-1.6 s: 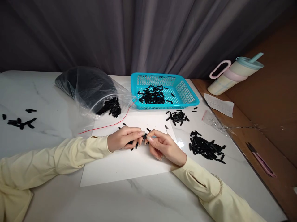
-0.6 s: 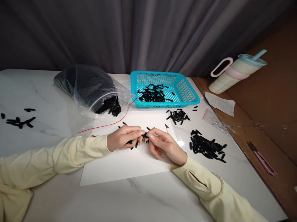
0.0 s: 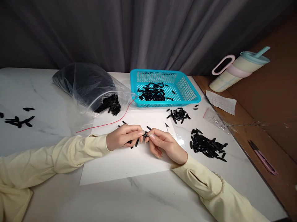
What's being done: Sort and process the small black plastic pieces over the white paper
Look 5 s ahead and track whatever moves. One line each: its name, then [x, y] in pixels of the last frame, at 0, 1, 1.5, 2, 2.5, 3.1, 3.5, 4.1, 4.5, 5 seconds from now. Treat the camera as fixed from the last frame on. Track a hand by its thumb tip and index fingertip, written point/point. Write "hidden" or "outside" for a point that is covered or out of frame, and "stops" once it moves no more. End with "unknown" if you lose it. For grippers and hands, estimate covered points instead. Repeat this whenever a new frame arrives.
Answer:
white-handled craft knife: [171, 133] [171, 133] [171, 133] [171, 133] [173, 130] [176, 126] [202, 119] [200, 149] [198, 156] [198, 158]
small black plastic piece: [146, 134] [146, 134] [145, 134] [145, 133] [146, 133] [145, 133] [145, 134] [145, 136] [146, 138] [146, 140]
right hand: [149, 134]/[147, 142] [149, 135]/[148, 141] [149, 134]/[147, 142] [149, 135]/[149, 139] [156, 133]/[158, 134] [183, 122]/[179, 113] [179, 118]/[179, 132] [169, 141]/[167, 145] [155, 145]/[159, 152] [154, 144]/[159, 152]

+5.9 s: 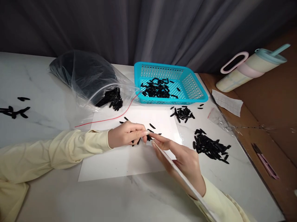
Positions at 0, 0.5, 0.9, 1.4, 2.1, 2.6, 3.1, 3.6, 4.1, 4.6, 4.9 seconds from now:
white-handled craft knife: [182, 176] [170, 177] [176, 178] [201, 167] [218, 151] [214, 170] [173, 180] [186, 176] [217, 159] [217, 163] [216, 157]
small black plastic piece: [149, 136] [150, 135] [150, 135] [153, 133] [154, 132] [152, 132] [150, 135] [152, 132] [153, 133] stops
left hand: [149, 132]/[145, 143] [150, 130]/[146, 140] [150, 130]/[147, 139] [149, 133]/[149, 141] [149, 133]/[152, 139] [149, 133]/[149, 140] stops
right hand: [158, 147]/[156, 154] [155, 147]/[149, 143] [155, 143]/[152, 144] [160, 136]/[162, 143] [163, 135]/[170, 148] [160, 141]/[165, 150] [157, 146]/[148, 143] [159, 142]/[156, 146] [161, 138]/[167, 148] stops

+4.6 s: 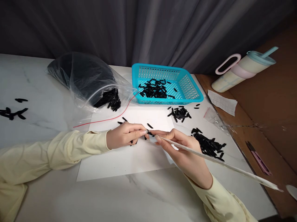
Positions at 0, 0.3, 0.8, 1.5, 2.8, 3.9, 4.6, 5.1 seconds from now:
white-handled craft knife: [210, 158] [209, 153] [186, 131] [178, 131] [188, 135] [175, 133] [185, 134] [192, 138]
small black plastic piece: [150, 133] [150, 134] [149, 135] [150, 136] [149, 142] [149, 143] [148, 139] [146, 141]
left hand: [146, 132]/[148, 139] [146, 133]/[147, 140] [144, 133]/[147, 141] [145, 134]/[147, 141] [147, 137]/[146, 147] [146, 139]/[146, 148] [146, 134]/[144, 144] [146, 135]/[140, 145]
right hand: [158, 139]/[161, 147] [157, 138]/[163, 147] [159, 135]/[158, 137] [159, 133]/[156, 133] [157, 140]/[158, 142] [156, 139]/[154, 139] [160, 141]/[164, 145] [157, 143]/[161, 148]

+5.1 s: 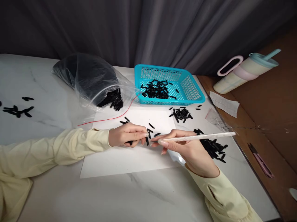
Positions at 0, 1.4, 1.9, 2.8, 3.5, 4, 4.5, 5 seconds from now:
white-handled craft knife: [194, 138] [168, 175] [170, 175] [195, 170] [167, 179] [160, 180] [180, 176] [213, 148]
small black plastic piece: [148, 140] [149, 134] [149, 134] [150, 135] [150, 134] [150, 131] stops
left hand: [148, 134]/[142, 144] [149, 128]/[145, 140] [149, 128]/[146, 139] [149, 130]/[147, 139] [149, 129]/[146, 139] [150, 126]/[146, 137] [150, 126]/[147, 137] [150, 128]/[150, 135]
right hand: [159, 142]/[163, 147] [157, 148]/[148, 146] [155, 145]/[148, 145] [157, 142]/[160, 151] [155, 145]/[148, 143] [153, 143]/[148, 138] [158, 138]/[156, 141] [162, 134]/[172, 146]

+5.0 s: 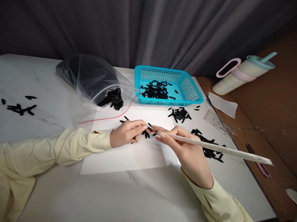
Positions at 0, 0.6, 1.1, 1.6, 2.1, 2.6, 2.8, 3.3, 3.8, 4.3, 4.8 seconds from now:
white-handled craft knife: [208, 146] [203, 153] [195, 164] [163, 178] [164, 176] [199, 139] [199, 139] [207, 146] [202, 152] [187, 131] [183, 130]
small black plastic piece: [150, 129] [150, 131] [147, 133] [146, 132] [147, 131] [148, 134] [148, 134] [148, 133] [147, 132] [149, 136] [147, 137]
left hand: [148, 126]/[149, 134] [148, 126]/[147, 134] [148, 125]/[143, 135] [147, 125]/[142, 133] [146, 125]/[142, 134] [147, 128]/[145, 138] [147, 129]/[145, 138] [148, 127]/[145, 138] [149, 127]/[141, 137] [149, 130]/[139, 140] [150, 131]/[138, 141]
right hand: [160, 133]/[169, 144] [156, 135]/[161, 143] [155, 140]/[155, 144] [152, 144]/[144, 142] [153, 139]/[147, 140] [158, 135]/[169, 145] [157, 136]/[166, 145] [158, 135]/[166, 145] [154, 138]/[160, 148] [158, 133]/[161, 139] [159, 134]/[160, 138]

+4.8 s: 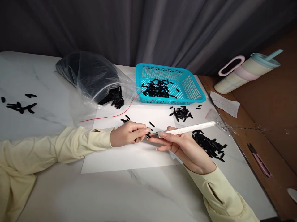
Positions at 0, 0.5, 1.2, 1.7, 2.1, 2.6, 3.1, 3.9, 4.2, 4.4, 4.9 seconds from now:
white-handled craft knife: [186, 129] [196, 134] [208, 147] [189, 173] [161, 176] [211, 142] [211, 147] [232, 162] outside outside outside
left hand: [151, 130]/[140, 141] [150, 129]/[138, 139] [149, 129]/[138, 141] [149, 128]/[141, 140] [149, 128]/[140, 141] [148, 130]/[144, 139] [148, 129]/[141, 140] [151, 129]/[144, 139] [196, 130]/[182, 135] [219, 140]/[200, 139] [179, 141]/[152, 140]
right hand: [161, 133]/[162, 137] [160, 134]/[166, 141] [158, 138]/[166, 148] [156, 143]/[155, 148] [154, 144]/[148, 145] [163, 134]/[170, 143] [160, 137]/[166, 147] [173, 147]/[173, 152] [199, 183]/[194, 185] [204, 185]/[194, 187] [207, 188]/[208, 204]

